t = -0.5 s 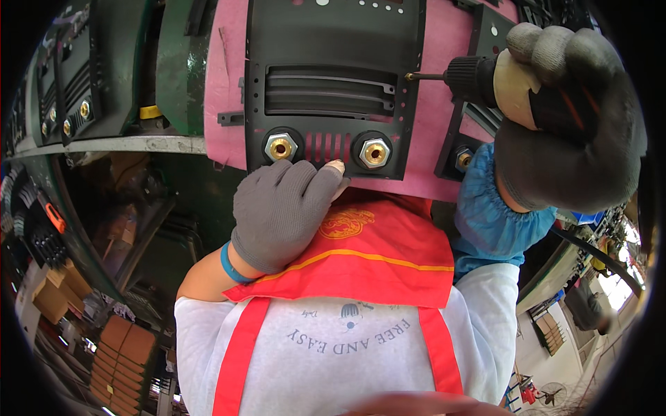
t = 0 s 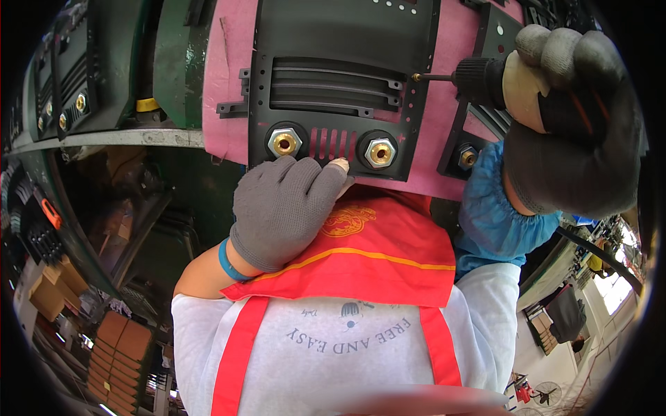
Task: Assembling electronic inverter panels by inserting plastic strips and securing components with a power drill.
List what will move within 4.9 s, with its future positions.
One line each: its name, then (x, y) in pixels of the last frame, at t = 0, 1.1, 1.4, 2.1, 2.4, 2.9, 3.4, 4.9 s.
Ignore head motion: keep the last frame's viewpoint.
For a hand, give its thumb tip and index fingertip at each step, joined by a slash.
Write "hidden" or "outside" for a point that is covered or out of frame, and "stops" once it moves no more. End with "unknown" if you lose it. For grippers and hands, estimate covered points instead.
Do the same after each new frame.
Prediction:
orange and black power drill: (583, 108) (567, 54) (571, 61) hidden hidden (564, 46) (633, 146) hidden
left hand: (338, 183)/(339, 168) (355, 73)/(368, 33) (355, 72)/(369, 32) unknown

